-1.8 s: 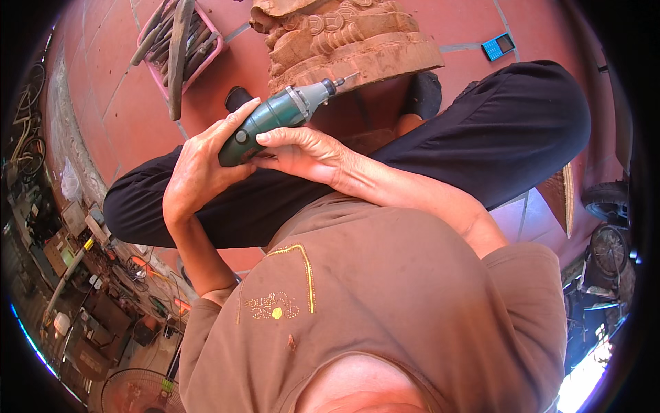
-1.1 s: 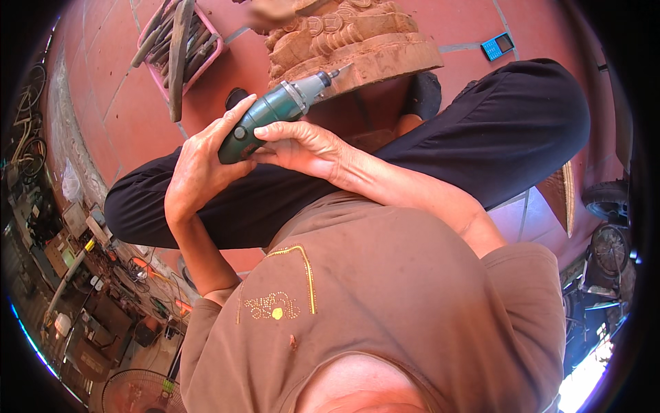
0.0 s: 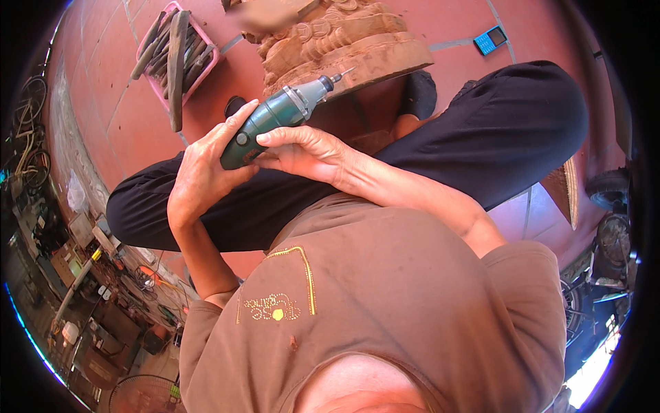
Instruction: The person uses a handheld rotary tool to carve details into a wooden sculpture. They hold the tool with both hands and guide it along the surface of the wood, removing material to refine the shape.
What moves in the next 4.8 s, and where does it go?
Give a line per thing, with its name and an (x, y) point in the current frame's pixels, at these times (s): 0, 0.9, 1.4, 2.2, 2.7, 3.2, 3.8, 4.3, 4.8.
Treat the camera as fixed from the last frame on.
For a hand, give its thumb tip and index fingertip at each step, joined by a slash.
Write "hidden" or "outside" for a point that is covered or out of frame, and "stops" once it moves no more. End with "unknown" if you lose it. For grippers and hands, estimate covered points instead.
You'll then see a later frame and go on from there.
green rotary tool: (276, 116) (291, 118) (292, 119) (290, 115) (289, 112) (285, 108) stops
left hand: (250, 168)/(254, 99) (257, 169)/(269, 103) (259, 167)/(272, 100) (256, 168)/(268, 102) (254, 167)/(264, 100) (255, 161)/(265, 90) (251, 167)/(259, 95) stops
right hand: (262, 138)/(247, 126) (278, 145)/(261, 125) unknown

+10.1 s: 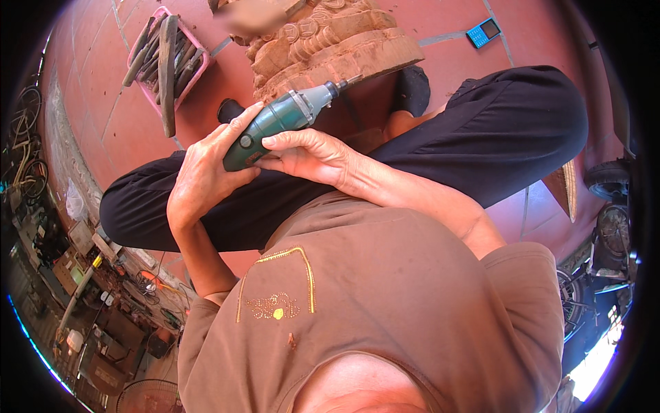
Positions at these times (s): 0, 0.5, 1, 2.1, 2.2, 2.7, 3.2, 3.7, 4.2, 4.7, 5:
green rotary tool: (279, 117) (278, 114) (275, 110) (271, 102) (270, 102) (274, 105) (277, 110) (281, 117) (280, 117) (277, 111) (275, 107)
left hand: (249, 171)/(259, 101) (251, 171)/(256, 101) (249, 164)/(254, 94) (243, 161)/(246, 91) (244, 161)/(246, 91) (246, 163)/(250, 92) (249, 166)/(256, 95) (252, 173)/(259, 103) (251, 173)/(258, 103) (248, 169)/(253, 99) (247, 163)/(253, 93)
right hand: (266, 143)/(253, 122) (267, 139)/(250, 122) (264, 134)/(247, 119) (257, 126)/(250, 114) (257, 126)/(250, 114) (260, 129)/(251, 115) (265, 135)/(249, 119) (268, 141)/(251, 123) (269, 141)/(252, 123) (264, 136)/(249, 120) (263, 132)/(247, 117)

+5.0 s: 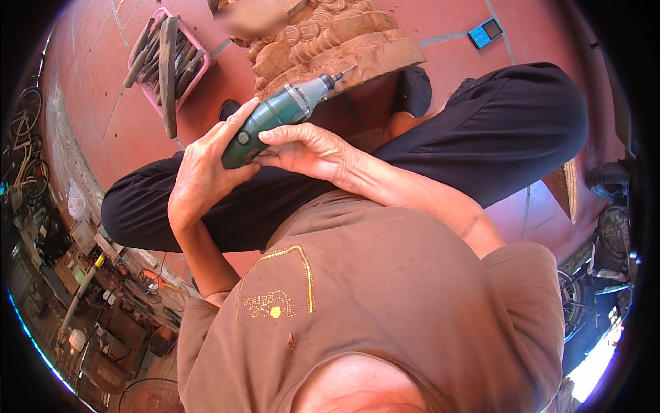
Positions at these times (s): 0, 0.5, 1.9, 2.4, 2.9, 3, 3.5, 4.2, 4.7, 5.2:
left hand: (248, 167)/(254, 97) (245, 165)/(249, 96) (253, 171)/(260, 102) (255, 176)/(262, 106) (253, 169)/(259, 99) (252, 169)/(257, 99) (249, 164)/(252, 94) (250, 165)/(255, 95) (255, 173)/(260, 104) (257, 177)/(263, 107)
right hand: (264, 136)/(248, 121) (259, 130)/(251, 118) (270, 142)/(255, 123) (273, 145)/(255, 127) (267, 138)/(255, 122) (266, 137)/(256, 122) (264, 129)/(252, 118) (265, 131)/(254, 119) (271, 142)/(254, 124) (275, 146)/(256, 127)

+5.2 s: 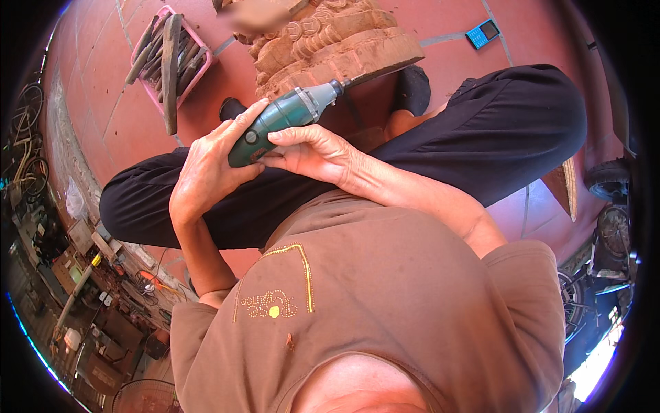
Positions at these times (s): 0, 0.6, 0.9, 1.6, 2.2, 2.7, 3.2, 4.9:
green rotary tool: (285, 114) (286, 114) (285, 115) (284, 114) (281, 107) (276, 100) (279, 104) (279, 110)
left hand: (255, 170)/(263, 100) (253, 170)/(263, 101) (252, 169)/(262, 100) (253, 164)/(263, 97) (250, 163)/(258, 93) (249, 158)/(252, 89) (249, 162)/(255, 91) (246, 168)/(253, 98)

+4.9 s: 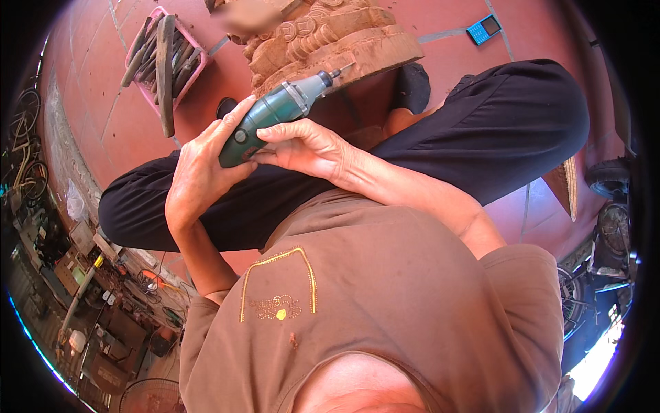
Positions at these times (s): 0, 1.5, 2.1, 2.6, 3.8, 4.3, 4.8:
green rotary tool: (274, 109) (269, 98) (276, 107) (279, 113) (263, 98) (220, 126) (235, 116)
left hand: (243, 168)/(248, 98) (247, 152)/(249, 83) (248, 165)/(253, 95) (250, 170)/(255, 100) (238, 159)/(235, 87) unknown
right hand: (260, 133)/(252, 119) (257, 119)/(246, 111) (263, 130)/(251, 118) (268, 138)/(249, 120) (247, 122)/(235, 114) (207, 165)/(197, 147) (219, 154)/(206, 138)

